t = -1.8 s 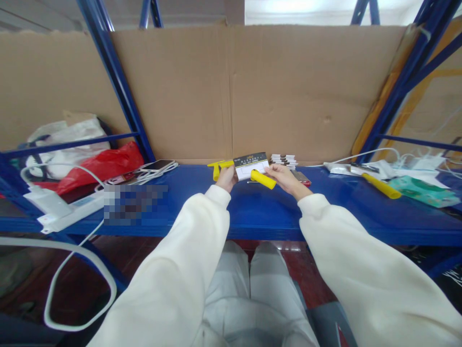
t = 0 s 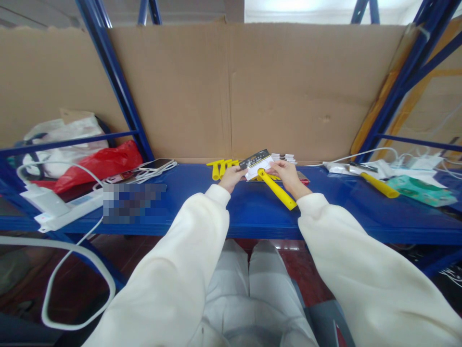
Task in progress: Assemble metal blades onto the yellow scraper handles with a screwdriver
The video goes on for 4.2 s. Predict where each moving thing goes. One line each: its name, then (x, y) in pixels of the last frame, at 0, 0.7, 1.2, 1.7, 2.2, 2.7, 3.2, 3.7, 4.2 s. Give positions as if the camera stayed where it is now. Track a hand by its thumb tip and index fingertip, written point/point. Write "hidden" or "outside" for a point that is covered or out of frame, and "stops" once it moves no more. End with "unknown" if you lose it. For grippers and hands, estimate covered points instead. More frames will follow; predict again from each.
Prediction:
yellow scraper with black-and-white card sleeve: (266, 177) (264, 178) (265, 179) (258, 177) (259, 176) (285, 159) (384, 164) (367, 167) (352, 168)
left hand: (252, 170)/(250, 167) (247, 168)/(243, 160) (244, 170)/(242, 162) (237, 167)/(233, 159) (237, 167)/(236, 161) (238, 162)/(234, 159) (246, 170)/(246, 164) (252, 175)/(254, 171) (253, 178)/(257, 176)
right hand: (263, 161)/(270, 165) (259, 168)/(262, 164) (259, 168)/(263, 165) (257, 172)/(265, 170) (253, 181)/(252, 175) (280, 163)/(270, 158) (375, 160)/(368, 157) unknown

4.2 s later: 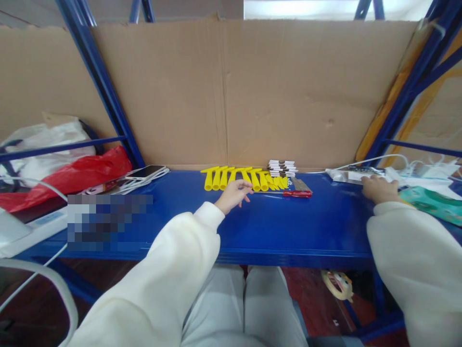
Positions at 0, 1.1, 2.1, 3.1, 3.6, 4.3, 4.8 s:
yellow scraper with black-and-white card sleeve: (361, 179) (383, 193) stops
yellow scraper handle: (209, 176) (208, 177) (210, 177) (193, 147) (208, 151) (253, 189) (246, 186)
left hand: (249, 190)/(253, 188) (212, 183)/(206, 179) (212, 178)/(211, 176) (219, 170)/(208, 165) (219, 170)/(210, 165) (245, 200)/(242, 198) (246, 195)/(246, 191)
right hand: (365, 183)/(357, 187) (299, 171)/(295, 169) (295, 172)/(291, 170) (293, 173)/(289, 172) (292, 174)/(288, 174) (265, 183)/(264, 182) (254, 187)/(246, 181)

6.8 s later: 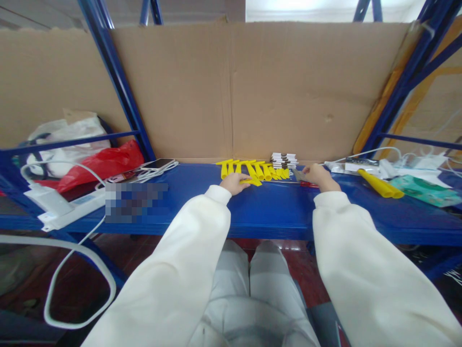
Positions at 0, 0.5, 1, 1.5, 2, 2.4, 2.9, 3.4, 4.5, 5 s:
metal scraper blade: hidden (301, 175) (304, 175) (306, 174) (305, 162) (261, 166) (254, 173) (258, 178) (262, 181) (268, 183)
left hand: (249, 184)/(252, 179) (249, 185)/(253, 179) (248, 185)/(252, 179) (249, 185)/(252, 180) (249, 185)/(252, 179) (248, 183)/(252, 175) (246, 182)/(251, 173) (248, 184)/(256, 178) (251, 186)/(261, 183) (254, 186)/(264, 184)
right hand: (303, 175)/(299, 174) (300, 174)/(312, 176) (300, 173)/(310, 175) (304, 176)/(311, 177) (310, 166)/(307, 167) (271, 171)/(272, 174) (258, 185)/(259, 185) (256, 188)/(261, 187) (257, 189)/(264, 188) (257, 172)/(266, 177)

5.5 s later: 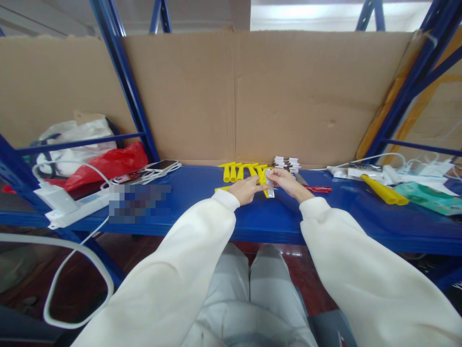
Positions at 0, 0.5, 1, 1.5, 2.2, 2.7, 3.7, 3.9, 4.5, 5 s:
small yellow clamp plate: hidden hidden hidden hidden (288, 177) (287, 178) (288, 176) (288, 175) (296, 170) (289, 171)
left hand: (252, 189)/(270, 185) (252, 187)/(268, 181) (255, 188)/(268, 184) (258, 189)/(266, 185) (257, 188)/(264, 180) stops
right hand: (262, 174)/(270, 178) (259, 174)/(266, 180) (260, 181)/(265, 183) (258, 179)/(266, 182) (293, 180)/(286, 172) (286, 181)/(284, 174) (288, 181)/(286, 181) (289, 181)/(286, 181) (303, 167)/(301, 164) (291, 163)/(289, 157)

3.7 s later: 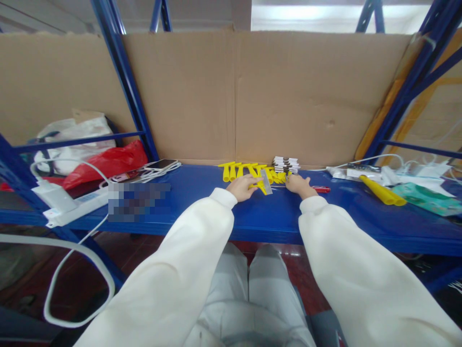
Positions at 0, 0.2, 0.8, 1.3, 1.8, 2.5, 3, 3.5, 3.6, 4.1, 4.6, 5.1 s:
small yellow clamp plate: (287, 176) (288, 176) (295, 170) (288, 172) (284, 173) (282, 173) (279, 172) (280, 174) (282, 172) (289, 173) (275, 169) (263, 178)
left hand: (256, 187)/(264, 180) (256, 188)/(264, 180) (256, 188)/(264, 181) (256, 188)/(263, 180) (255, 188)/(263, 180) (256, 187)/(263, 180) (255, 188)/(263, 180) (256, 188)/(264, 180) (256, 188)/(264, 180) (256, 188)/(263, 180) (256, 189)/(262, 167) (255, 188)/(259, 163)
right hand: (288, 181)/(286, 181) (289, 181)/(285, 181) (302, 167)/(300, 164) (291, 163)/(289, 158) (284, 165)/(286, 161) (281, 168)/(284, 170) (279, 169)/(281, 172) (279, 173)/(283, 175) (278, 169)/(283, 171) (286, 171)/(289, 169) (273, 167)/(276, 162) (262, 176)/(265, 169)

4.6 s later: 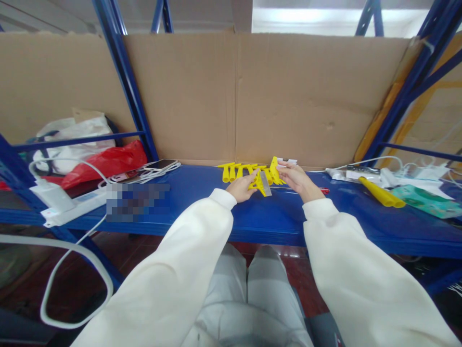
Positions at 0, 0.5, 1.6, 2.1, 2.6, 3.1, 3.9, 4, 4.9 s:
small yellow clamp plate: (274, 170) (262, 178) (264, 183) (266, 189) (267, 187) (267, 185) (263, 181) (262, 181) (258, 187)
left hand: (255, 190)/(261, 168) (254, 189)/(258, 164) (256, 188)/(265, 181) (256, 192)/(264, 190) (255, 189)/(266, 183) (256, 187)/(266, 179) (252, 183)/(259, 175) (252, 183)/(259, 175) (251, 189)/(257, 185)
right hand: (272, 168)/(275, 163) (262, 177)/(264, 170) (262, 178)/(264, 174) (262, 180)/(264, 178) (262, 177)/(265, 176) (261, 176)/(262, 174) (255, 180)/(259, 185) (256, 179)/(259, 184) (293, 182)/(292, 182)

